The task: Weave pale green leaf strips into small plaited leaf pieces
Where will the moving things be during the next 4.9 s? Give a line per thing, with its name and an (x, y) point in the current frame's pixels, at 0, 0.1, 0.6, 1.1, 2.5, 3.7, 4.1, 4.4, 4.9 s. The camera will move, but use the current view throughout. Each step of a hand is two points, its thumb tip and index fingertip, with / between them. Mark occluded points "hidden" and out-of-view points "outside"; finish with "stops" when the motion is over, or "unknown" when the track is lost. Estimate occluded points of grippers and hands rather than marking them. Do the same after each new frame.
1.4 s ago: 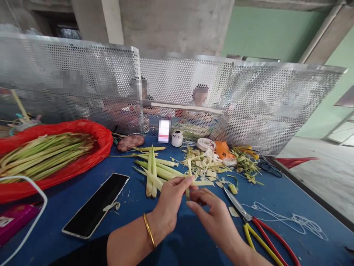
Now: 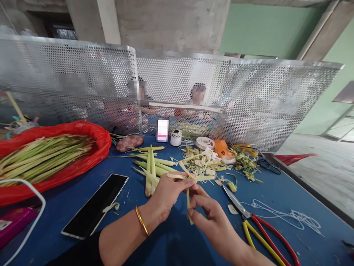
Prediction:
plaited pale green leaf strips: (189, 180) (188, 178) (193, 187) (191, 184) (200, 208) (176, 205) (173, 194) (179, 204) (181, 205)
left hand: (198, 178)/(196, 178) (197, 177)/(196, 177) (205, 195)/(200, 185) (197, 188)/(199, 186) (208, 209)/(203, 226) (183, 197)/(183, 204) (172, 186)/(180, 192) (187, 204)/(184, 206) (187, 203)/(183, 208)
right hand: (188, 207)/(194, 220) (191, 199)/(194, 210) (201, 184)/(201, 191) (203, 182)/(201, 184) (198, 194)/(200, 202) (189, 208)/(195, 224) (194, 200)/(193, 187) (190, 214)/(184, 214) (190, 218)/(190, 223)

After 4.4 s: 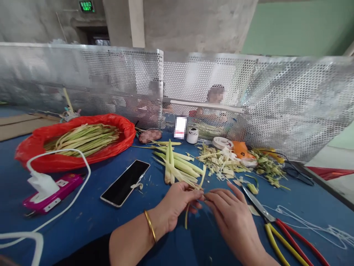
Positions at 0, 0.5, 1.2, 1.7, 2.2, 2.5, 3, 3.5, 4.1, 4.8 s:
plaited pale green leaf strips: (199, 191) (200, 192) (209, 207) (202, 188) (205, 192) (203, 190) (205, 194) (205, 197) (212, 215) (214, 218)
left hand: (209, 190)/(203, 193) (207, 190)/(202, 196) (218, 213)/(216, 219) (209, 189)/(207, 187) (216, 199)/(210, 190) (209, 192)/(206, 187) (211, 196)/(208, 192) (210, 196)/(207, 194) (220, 216)/(215, 227) (220, 218)/(219, 224)
right hand: (210, 201)/(203, 200) (209, 204)/(208, 210) (211, 196)/(213, 207) (209, 202)/(209, 211) (206, 206)/(209, 221) (207, 206)/(208, 219) (207, 204)/(209, 219) (208, 210)/(208, 225) (210, 200)/(214, 211) (216, 195)/(215, 200)

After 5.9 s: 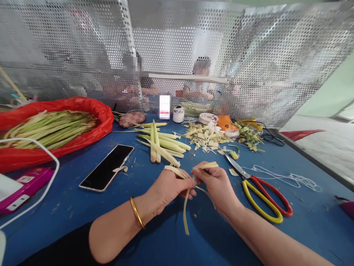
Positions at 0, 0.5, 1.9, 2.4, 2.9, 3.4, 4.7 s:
plaited pale green leaf strips: (192, 180) (186, 163) (187, 168) (183, 161) (183, 163) (187, 166) (187, 173)
left hand: (199, 181)/(195, 184) (194, 166)/(191, 161) (192, 168)/(189, 166) (182, 158)/(184, 158) (182, 162)/(188, 163) (189, 165)/(189, 167) (193, 167)/(194, 177)
right hand: (192, 167)/(195, 178) (187, 174)/(188, 180) (190, 175)/(191, 188) (197, 160)/(193, 161) (195, 167)/(193, 174) (195, 165)/(194, 173) (199, 160)/(198, 165)

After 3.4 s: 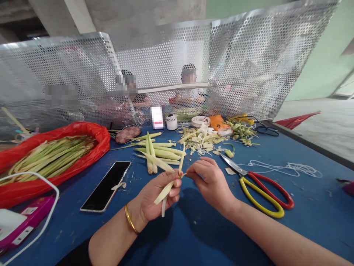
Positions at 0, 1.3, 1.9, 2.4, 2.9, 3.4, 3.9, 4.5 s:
plaited pale green leaf strips: (180, 174) (182, 181) (185, 187) (182, 187) (178, 176) (177, 177) (180, 177) (184, 179)
left hand: (180, 173)/(181, 175) (187, 174)/(190, 183) (171, 160)/(181, 171) (187, 181)/(187, 196) (182, 177)/(184, 179) (183, 174)/(185, 176) (188, 178)/(190, 176) (188, 177)/(189, 173)
right hand: (189, 172)/(189, 180) (191, 166)/(192, 171) (191, 163)/(198, 178) (190, 170)/(190, 177) (187, 183)/(181, 187) (180, 191)/(174, 189) (184, 183)/(183, 190) (185, 177)/(192, 183)

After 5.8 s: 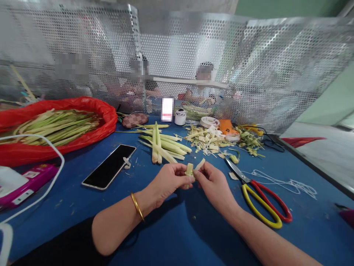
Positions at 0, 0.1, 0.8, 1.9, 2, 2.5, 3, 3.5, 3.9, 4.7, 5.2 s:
plaited pale green leaf strips: (191, 171) (191, 172) (188, 166) (191, 173) (192, 173) (191, 176) (198, 190) (202, 197) (195, 175) (189, 168) (182, 168)
left hand: (197, 180)/(197, 174) (199, 180)/(197, 173) (191, 168)/(189, 167) (192, 174)/(191, 172) (191, 175)/(191, 172) (190, 176)/(193, 176) (200, 197)/(198, 200) (205, 201)/(202, 207) (200, 179)/(197, 185) (193, 164)/(191, 169) (190, 160)/(186, 160)
right hand: (194, 170)/(197, 177) (193, 170)/(195, 177) (196, 165)/(193, 166) (191, 174)/(195, 177) (191, 174)/(195, 178) (193, 171)/(190, 174) (197, 166)/(194, 172) (191, 171)/(188, 178) (200, 159)/(197, 166) (181, 179)/(179, 187) (181, 194)/(183, 206)

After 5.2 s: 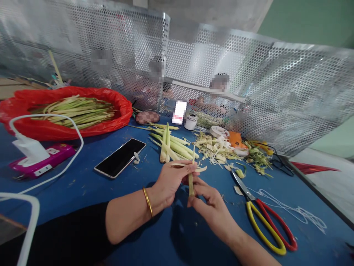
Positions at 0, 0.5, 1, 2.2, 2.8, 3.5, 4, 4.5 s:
plaited pale green leaf strips: (192, 171) (192, 174) (196, 175) (203, 186) (199, 190) (207, 194) (202, 187) (200, 182)
left hand: (201, 165)/(196, 164) (203, 169)/(198, 168) (209, 177)/(204, 175) (212, 184)/(206, 190) (210, 197)/(202, 185) (212, 191)/(209, 202) (207, 183)/(203, 193) (207, 178)/(204, 187)
right hand: (188, 196)/(188, 208) (189, 189)/(193, 202) (202, 176)/(201, 186) (207, 172)/(207, 181) (198, 180)/(199, 187) (205, 176)/(209, 184) (205, 171)/(204, 183) (209, 171)/(209, 178)

